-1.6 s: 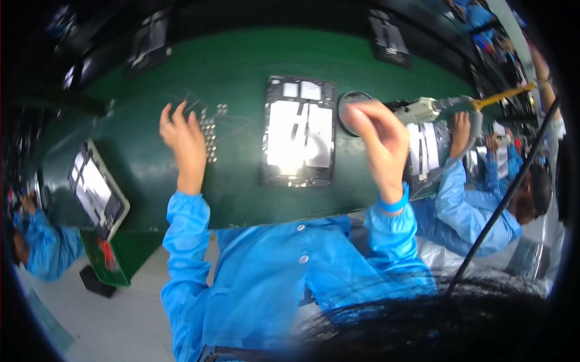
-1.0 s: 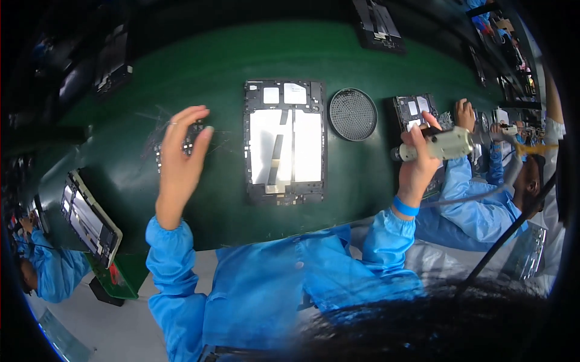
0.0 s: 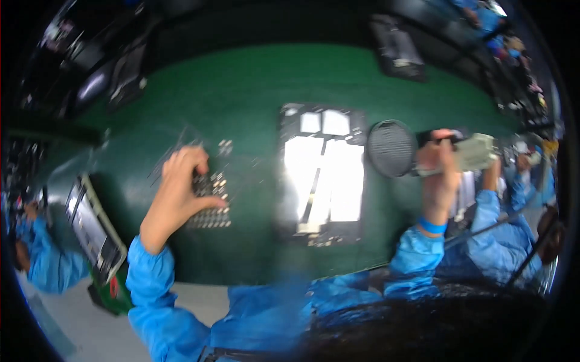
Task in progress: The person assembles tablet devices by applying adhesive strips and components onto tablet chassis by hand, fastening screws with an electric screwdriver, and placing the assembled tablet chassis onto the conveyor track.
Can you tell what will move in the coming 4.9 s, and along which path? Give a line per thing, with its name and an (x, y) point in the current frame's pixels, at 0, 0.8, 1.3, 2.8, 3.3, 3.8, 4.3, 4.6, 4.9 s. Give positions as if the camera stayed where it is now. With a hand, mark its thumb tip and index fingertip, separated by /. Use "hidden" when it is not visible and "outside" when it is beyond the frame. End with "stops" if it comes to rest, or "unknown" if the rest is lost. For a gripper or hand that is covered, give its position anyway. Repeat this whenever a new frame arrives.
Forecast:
pale green electric screwdriver: (458, 155) (452, 158) (446, 165) (468, 144) (465, 142) (429, 166) (317, 201) (310, 192) (296, 196)
tiny black circuit board: hidden (224, 183) (284, 211) (268, 221) (268, 216) (284, 211) (287, 207) stops
left hand: (220, 202)/(204, 168) (221, 187)/(215, 180) (273, 213)/(276, 204) (264, 224)/(256, 202) (266, 221)/(259, 200) (286, 217)/(278, 194) stops
right hand: (446, 145)/(437, 133) (446, 144)/(435, 132) (450, 149)/(435, 133) (451, 127)/(452, 124) (446, 124)/(446, 123) (458, 159)/(438, 136) (324, 188)/(300, 161) (314, 184)/(299, 161) (294, 189)/(296, 171)

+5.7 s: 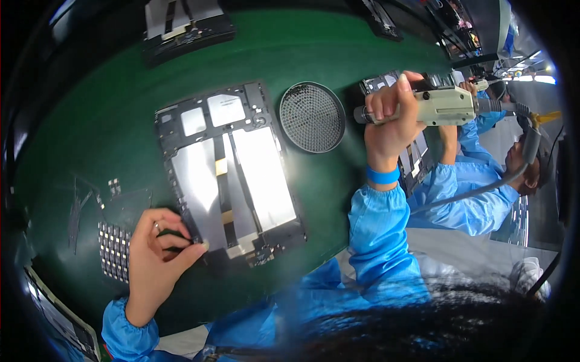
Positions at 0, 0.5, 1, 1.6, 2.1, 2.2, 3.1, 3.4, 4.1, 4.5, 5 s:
pale green electric screwdriver: (426, 107) (413, 101) (412, 97) (322, 242) (206, 285) (205, 284) (234, 265) (438, 169) (436, 129) (440, 120) (422, 102)
black and silver tablet chassis: (230, 176) (230, 176) (230, 176) (230, 176) (230, 176) (230, 176) (230, 176) (228, 188) outside (226, 4) (226, 4)
black and silver tablet chassis: (188, 24) (188, 24) (188, 24) (188, 24) (188, 24) (188, 24) (188, 24) (188, 24) (188, 24) (93, 54) (96, 94)
left hand: (201, 249)/(178, 219) (197, 253)/(174, 221) (199, 248)/(176, 215) (203, 239)/(189, 213) (200, 240)/(189, 215) (200, 239)/(189, 214) (200, 241)/(184, 212) (235, 269)/(214, 238) (196, 30)/(183, 14) (74, 107)/(63, 86) (54, 184)/(61, 162)
right hand: (402, 79)/(401, 73) (384, 75)/(387, 71) (383, 76)/(380, 76) (339, 216)/(282, 189) (210, 277)/(175, 247) (209, 276)/(175, 245) (182, 277)/(195, 249) (439, 150)/(422, 138) (438, 119)/(423, 100) (428, 96)/(417, 80) (397, 77)/(394, 76)

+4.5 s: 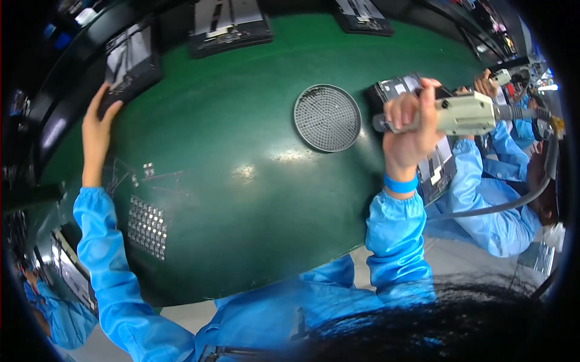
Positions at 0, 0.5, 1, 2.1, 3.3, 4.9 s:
pale green electric screwdriver: (444, 116) (426, 99) (406, 87) (392, 114) (371, 118) (215, 204)
black and silver tablet chassis: (131, 62) (130, 99) (246, 162) stops
panel of small black circuit boards: (147, 227) (147, 227) (147, 227) (163, 261) (155, 220) (155, 220)
left hand: (116, 105)/(106, 86) (95, 163)/(103, 147) (225, 247)/(201, 207) (173, 264)/(146, 233) (224, 221)/(224, 209) (229, 219)/(217, 202)
right hand: (429, 91)/(419, 76) (398, 75)/(398, 74) (381, 71)/(378, 75) (393, 92)/(362, 67) (363, 96)/(336, 74) (190, 197)/(199, 181)

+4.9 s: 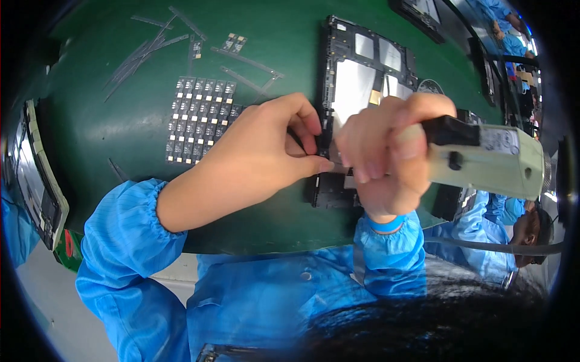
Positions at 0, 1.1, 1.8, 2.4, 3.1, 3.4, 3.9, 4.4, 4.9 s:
pale green electric screwdriver: (458, 156) (502, 142) (498, 133) (471, 178) (446, 181) (450, 187) (515, 200) (517, 186) (512, 163)
black and silver tablet chassis: (367, 109) (367, 109) (367, 109) (367, 109) (367, 109) (367, 109) (369, 118) (421, 26) (372, 4)
black and silver tablet chassis: (419, 16) (419, 16) (419, 16) (419, 16) (419, 16) (419, 16) (419, 16) (419, 16) outside
tiny black circuit board: (324, 156) (308, 164) (310, 163) (325, 156) (323, 158) (326, 155) hidden hidden hidden
left hand: (325, 166)/(311, 137) (306, 172)/(296, 141) (307, 171)/(298, 141) (327, 158)/(311, 142) (317, 161)/(308, 144) (316, 158)/(312, 141) (314, 208)/(333, 162) (426, 44)/(393, 12) outside
right hand: (406, 121)/(400, 107) (492, 111)/(493, 111) (488, 108)/(486, 106) (472, 173)/(464, 135) (424, 181)/(415, 148) (385, 195)/(395, 162) (515, 189)/(515, 170) (522, 180)/(522, 154) (506, 140)/(505, 126)

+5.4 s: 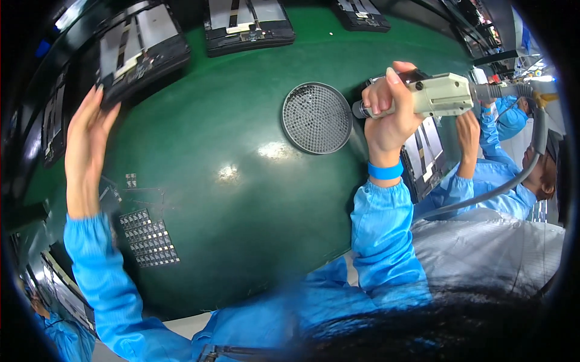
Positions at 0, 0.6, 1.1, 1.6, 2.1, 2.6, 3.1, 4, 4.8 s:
pale green electric screwdriver: (424, 98) (414, 92) (431, 101) (354, 169) (307, 199) (212, 232) (168, 237) (279, 171) (406, 83)
black and silver tablet chassis: (140, 50) (222, 164) (218, 168) stops
panel of small black circuit boards: (150, 239) (150, 239) (150, 239) (157, 244) (139, 228) stops
tiny black circuit board: hidden hidden hidden (149, 217) (197, 227) (195, 223) (195, 221) (191, 222) (193, 226)
left hand: (92, 98)/(102, 88) (208, 259)/(175, 216) (156, 242)/(138, 209) (151, 225)/(146, 219) (190, 232)/(190, 221) (196, 225)/(181, 214) (196, 229)/(184, 217) (195, 229)/(178, 215) (192, 231)/(175, 215)
right hand: (390, 73)/(394, 63) (376, 72)/(379, 63) (422, 80)/(399, 61) (361, 145)/(303, 105) (317, 184)/(247, 144) (197, 217)/(166, 181) (152, 223)/(139, 190) (194, 182)/(204, 152) (367, 61)/(370, 59)

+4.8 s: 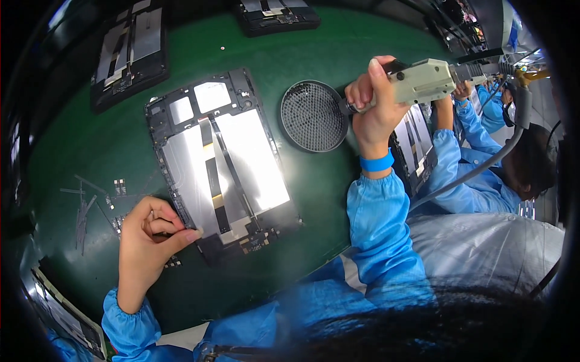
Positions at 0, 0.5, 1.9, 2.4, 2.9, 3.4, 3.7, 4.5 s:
pale green electric screwdriver: (408, 86) (407, 85) (189, 292) (413, 200) (476, 154) (452, 121) (427, 104) (415, 94)
black and silver tablet chassis: (222, 167) (222, 167) (222, 167) (208, 188) (265, 43) outside stops
black and silver tablet chassis: (275, 15) (275, 15) (275, 15) (275, 15) (275, 15) (212, 7) (202, 16) (213, 147)
tiny black circuit board: (193, 230) (195, 229) (196, 214) hidden hidden hidden hidden hidden
left hand: (192, 235)/(173, 218) (192, 235)/(173, 219) (191, 220)/(182, 207) (219, 261)/(187, 229) (243, 111)/(235, 79) (213, 36)/(197, 4) (183, 33)/(166, 19) (188, 243)/(163, 202)
right hand: (372, 64)/(374, 61) (372, 64)/(372, 65) (157, 275)/(165, 245) (373, 188)/(346, 158) (475, 138)/(463, 118) (441, 106)/(428, 87) (401, 84)/(400, 76) (382, 74)/(383, 71)

